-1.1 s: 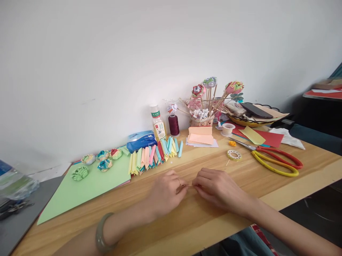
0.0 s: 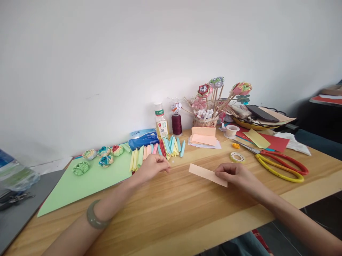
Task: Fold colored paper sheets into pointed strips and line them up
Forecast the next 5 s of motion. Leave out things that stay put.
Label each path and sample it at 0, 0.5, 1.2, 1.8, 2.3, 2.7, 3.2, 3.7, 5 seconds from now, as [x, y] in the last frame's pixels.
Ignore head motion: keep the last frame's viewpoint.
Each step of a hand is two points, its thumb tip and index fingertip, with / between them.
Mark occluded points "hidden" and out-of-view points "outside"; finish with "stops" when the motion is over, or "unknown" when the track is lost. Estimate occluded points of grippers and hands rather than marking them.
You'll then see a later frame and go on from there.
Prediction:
peach paper strip: [208, 175] [187, 176] [187, 186] [189, 182] [189, 182] [189, 179] [193, 183] stops
left hand: [172, 166]/[173, 171] [184, 171]/[184, 178] [185, 183]/[187, 187] [193, 187]/[189, 185] [193, 190]/[191, 182] [191, 184]/[189, 178] [184, 189]/[189, 186] [178, 207]/[184, 204] [179, 207]/[186, 203]
right hand: [213, 174]/[215, 181] [193, 190]/[195, 196] [196, 180]/[188, 175] [193, 186]/[188, 178] [198, 183]/[189, 174] [204, 183]/[195, 177] [197, 191]/[195, 196] [197, 198]/[196, 204] [201, 195]/[194, 199]

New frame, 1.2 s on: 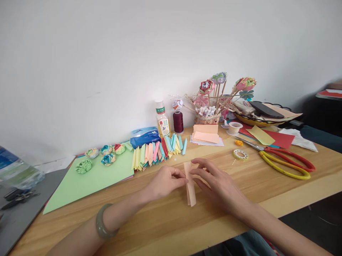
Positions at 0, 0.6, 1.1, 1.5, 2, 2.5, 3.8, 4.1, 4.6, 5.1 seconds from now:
peach paper strip: [190, 183] [192, 180] [191, 180] [191, 177] [195, 180] [195, 182] [195, 180] [198, 191] [202, 199] [205, 197]
left hand: [188, 181]/[189, 185] [196, 184]/[192, 183] [196, 187]/[193, 180] [193, 182]/[191, 176] [186, 186]/[191, 184] [181, 205]/[187, 202] [182, 205]/[188, 200] [183, 193]/[186, 191] [184, 196]/[193, 192] [185, 187]/[191, 185]
right hand: [198, 178]/[190, 173] [196, 184]/[191, 176] [200, 181]/[191, 172] [207, 181]/[197, 175] [200, 188]/[198, 193] [200, 196]/[199, 201] [203, 192]/[196, 197] [205, 210]/[192, 202] [201, 196]/[195, 201] [200, 175]/[199, 178]

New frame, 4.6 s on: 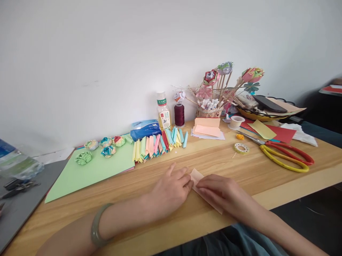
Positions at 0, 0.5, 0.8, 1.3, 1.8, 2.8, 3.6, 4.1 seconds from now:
peach paper strip: [203, 189] [205, 187] [205, 188] [205, 189] [205, 189] [205, 190] [206, 190] [197, 167]
left hand: [186, 187]/[193, 183] [186, 178]/[192, 176] [184, 178]/[192, 176] [186, 177]/[193, 175] [185, 178]/[194, 177] [181, 175]/[195, 178] [178, 174]/[193, 178] [193, 181]/[194, 181]
right hand: [202, 186]/[197, 191] [201, 167]/[200, 169] [202, 168]/[199, 172] [201, 175]/[197, 177] [201, 176]/[197, 177] [208, 167]/[197, 169] [222, 188]/[216, 193] [206, 175]/[204, 180]

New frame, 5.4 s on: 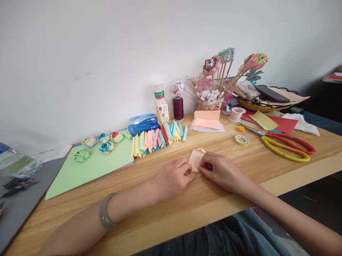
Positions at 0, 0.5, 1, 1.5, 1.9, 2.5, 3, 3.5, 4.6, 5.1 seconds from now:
peach paper strip: [196, 161] [196, 161] [198, 166] [208, 176] [207, 179] [207, 180] [207, 180] [208, 178] [203, 170] [203, 175]
left hand: [193, 176]/[195, 173] [191, 176]/[196, 175] [191, 174]/[193, 171] [191, 173]/[193, 170] [190, 172]/[194, 170] [187, 173]/[195, 170] [188, 174]/[195, 172] [186, 172]/[194, 173] [199, 181]/[195, 178] [196, 184]/[196, 186]
right hand: [203, 166]/[205, 172] [209, 166]/[201, 170] [198, 187]/[194, 179] [201, 160]/[199, 163] [201, 166]/[200, 170] [203, 167]/[199, 171] [203, 167]/[197, 169] [219, 163]/[215, 170] [217, 173]/[214, 178] [217, 174]/[215, 180]

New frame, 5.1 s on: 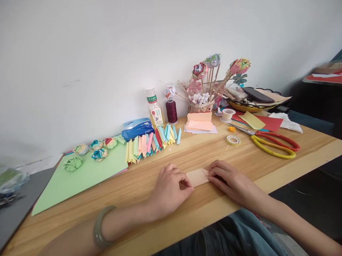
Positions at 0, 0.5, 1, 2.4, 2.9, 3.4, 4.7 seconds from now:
peach paper strip: [197, 177] [197, 177] [196, 177] [196, 178] [190, 181] [196, 177] [198, 178]
left hand: [191, 187]/[190, 189] [189, 182]/[188, 187] [188, 181]/[186, 187] [179, 188]/[186, 187] [188, 178]/[190, 172] [185, 176]/[185, 178] [189, 183]/[190, 181]
right hand: [210, 175]/[209, 181] [210, 174]/[210, 181] [209, 174]/[212, 180] [227, 185]/[212, 184] [201, 210]/[182, 207] [205, 180]/[200, 176] [212, 176]/[203, 176]

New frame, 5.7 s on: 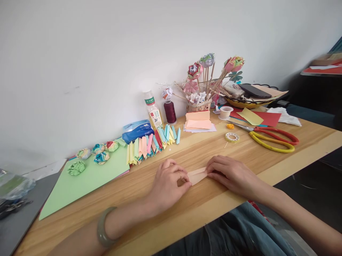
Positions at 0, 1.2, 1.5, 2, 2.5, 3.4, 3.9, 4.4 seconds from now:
left hand: [191, 184]/[190, 184] [189, 178]/[197, 177] [190, 178]/[199, 177] [192, 194]/[200, 175] [195, 197]/[199, 177] [183, 182]/[189, 183] [192, 180]/[191, 184] [187, 173]/[189, 176]
right hand: [210, 171]/[209, 176] [208, 168]/[211, 172] [218, 171]/[207, 168] [209, 189]/[198, 175] [210, 190]/[201, 174] [203, 199]/[194, 175] [204, 178]/[197, 177] [201, 167]/[199, 171]

